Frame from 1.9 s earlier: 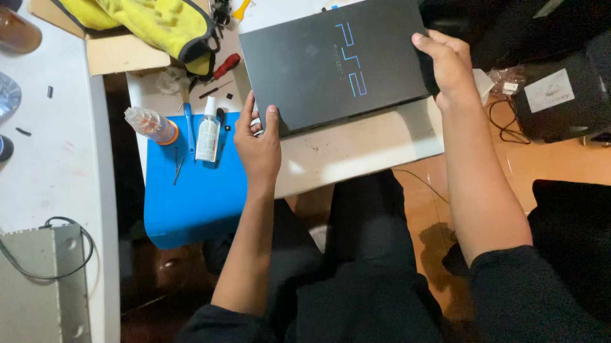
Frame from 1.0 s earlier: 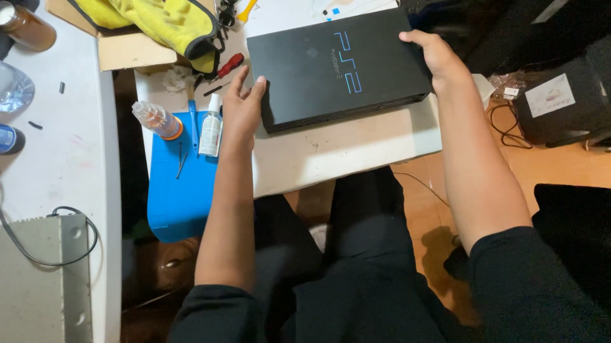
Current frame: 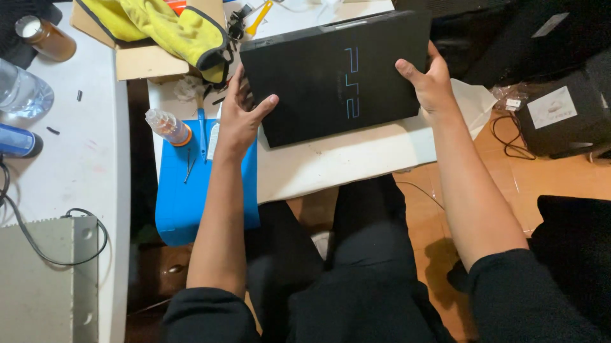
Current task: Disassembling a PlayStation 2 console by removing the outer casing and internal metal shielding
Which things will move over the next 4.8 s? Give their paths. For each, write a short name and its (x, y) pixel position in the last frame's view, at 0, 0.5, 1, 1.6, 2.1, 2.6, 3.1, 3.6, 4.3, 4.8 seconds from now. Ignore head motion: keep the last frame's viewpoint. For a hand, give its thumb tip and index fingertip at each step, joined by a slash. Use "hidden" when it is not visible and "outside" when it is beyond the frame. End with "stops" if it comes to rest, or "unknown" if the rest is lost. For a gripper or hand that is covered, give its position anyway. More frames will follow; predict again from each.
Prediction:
black PlayStation 2 console: (336, 80) (335, 71) (334, 69) (328, 70) (330, 66) (330, 67) (333, 77) (335, 107) (330, 104) (321, 101)
black plastic console cover: hidden hidden hidden hidden hidden hidden hidden (333, 87) (328, 91) (320, 88)
left hand: (277, 101)/(246, 65) (277, 124)/(242, 62) (280, 118)/(241, 59) (275, 119)/(248, 61) (283, 115)/(239, 56) (285, 117)/(241, 60) (280, 128)/(237, 71) (270, 137)/(267, 105) (250, 141)/(279, 102) (255, 111)/(241, 83)
right hand: (397, 65)/(411, 39) (391, 84)/(406, 45) (387, 81)/(406, 49) (389, 80)/(404, 41) (390, 82)/(409, 42) (388, 80)/(406, 47) (396, 93)/(411, 69) (394, 135)/(407, 75) (378, 131)/(400, 93) (383, 113)/(389, 79)

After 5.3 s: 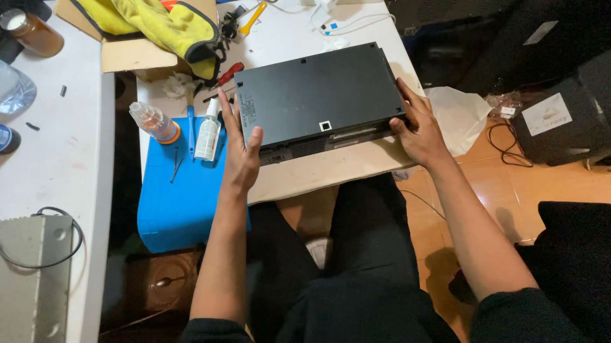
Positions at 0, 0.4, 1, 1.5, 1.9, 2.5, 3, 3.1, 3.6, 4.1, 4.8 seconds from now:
black plastic console cover: (318, 93) (318, 93) (310, 91) (314, 40) (302, 26) (286, 20) (263, 26) (259, 26) (256, 31) (264, 38) (264, 38)
left hand: (259, 125)/(222, 91) (252, 126)/(236, 91) (247, 131)/(222, 90) (222, 95)/(225, 53) (234, 49)/(230, 38) (240, 55)/(223, 38) (217, 57)/(214, 50) (217, 62)/(204, 49) (218, 71)/(202, 49) (201, 76)/(203, 64) (199, 150)/(200, 141)
right hand: (387, 119)/(387, 91) (408, 108)/(405, 73) (413, 107)/(405, 67) (414, 51)/(410, 26) (400, 23)/(395, 14) outside outside outside (338, 1)/outside (384, 26)/(377, 22) (395, 47)/(386, 51)

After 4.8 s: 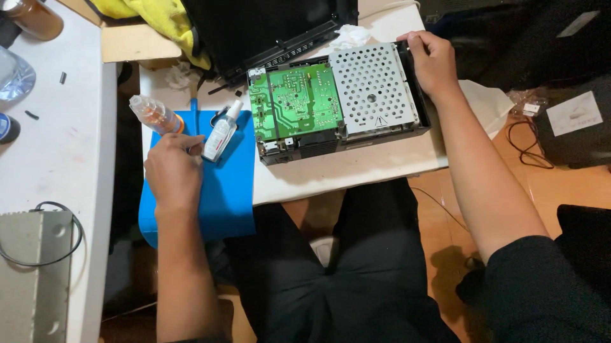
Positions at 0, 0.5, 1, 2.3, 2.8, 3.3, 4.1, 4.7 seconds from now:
blue-handled brush: (195, 116) (181, 124) (275, 55) (326, 56) (313, 52) (312, 65) (307, 91) (308, 93)
left hand: (197, 148)/(198, 138) (177, 128)/(169, 117) (281, 56)/(268, 32) (331, 62)/(333, 50) (317, 52)/(313, 41) (321, 71)/(312, 63) (314, 96)/(306, 84) (317, 96)/(318, 95)
right hand: (411, 37)/(401, 41) (415, 38)/(406, 36) (411, 64)/(400, 56) (390, 94)/(387, 55) (391, 93)/(387, 56) (389, 92)/(386, 55) (389, 92)/(386, 57) (341, 98)/(338, 73)

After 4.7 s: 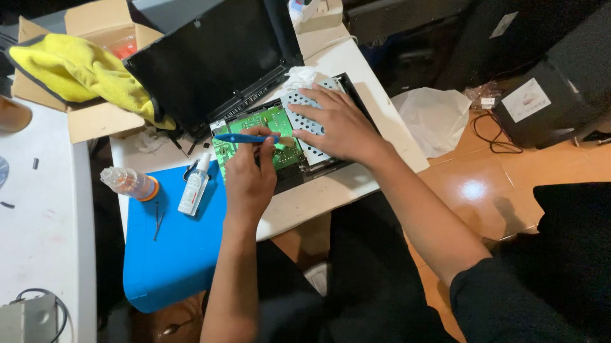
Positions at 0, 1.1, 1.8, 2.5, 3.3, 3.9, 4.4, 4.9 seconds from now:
blue-handled brush: (253, 139) (263, 151) (252, 148) (254, 148) (255, 148) (253, 145) (259, 148) (249, 148)
left hand: (268, 137)/(270, 136) (281, 152)/(278, 146) (270, 150)/(270, 147) (271, 148)/(271, 146) (270, 149)/(269, 149) (264, 150)/(266, 147) (273, 150)/(273, 146) (268, 148)/(268, 145)

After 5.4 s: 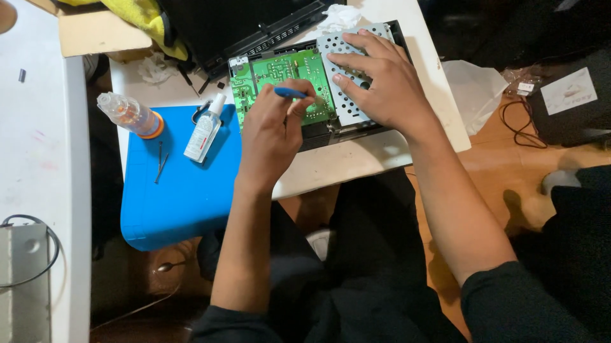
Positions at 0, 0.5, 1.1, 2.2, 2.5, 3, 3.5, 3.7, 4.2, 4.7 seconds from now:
blue-handled brush: (297, 95) (296, 94) (294, 89) (292, 52) (289, 49) (289, 52) (290, 58) (294, 66) (271, 48) (267, 47)
left hand: (309, 102)/(313, 93) (306, 102)/(312, 93) (307, 97)/(311, 94) (302, 68)/(305, 63) (301, 64)/(304, 59) (305, 61)/(307, 59) (307, 62)/(307, 53) (304, 66)/(309, 51) (285, 57)/(286, 52) (278, 52)/(280, 52)

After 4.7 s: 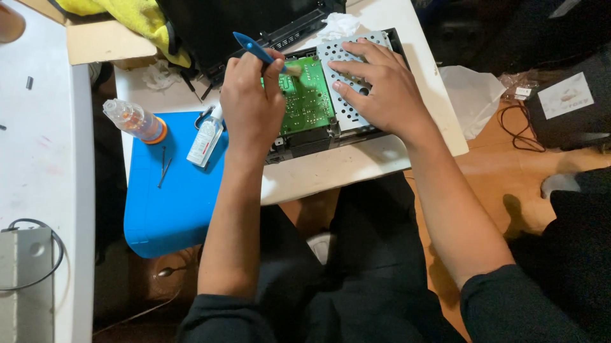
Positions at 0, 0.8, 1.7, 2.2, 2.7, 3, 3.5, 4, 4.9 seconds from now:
blue-handled brush: (266, 56) (268, 61) (267, 55) (265, 58) (268, 59) (268, 61) (269, 59) (271, 70) (265, 77)
left hand: (277, 60)/(279, 61) (280, 70)/(282, 68) (279, 73)/(280, 75) (283, 68)/(284, 76) (284, 67)/(286, 77) (288, 69)/(287, 79) (293, 68)/(287, 76) (291, 72)/(287, 74) (285, 78)/(283, 82)
right hand: (337, 86)/(333, 67) (338, 87)/(333, 67) (337, 88)/(332, 69) (336, 84)/(332, 69) (337, 86)/(333, 68) (332, 96)/(331, 71) (332, 96)/(334, 82) (330, 94)/(323, 76) (326, 96)/(322, 77)

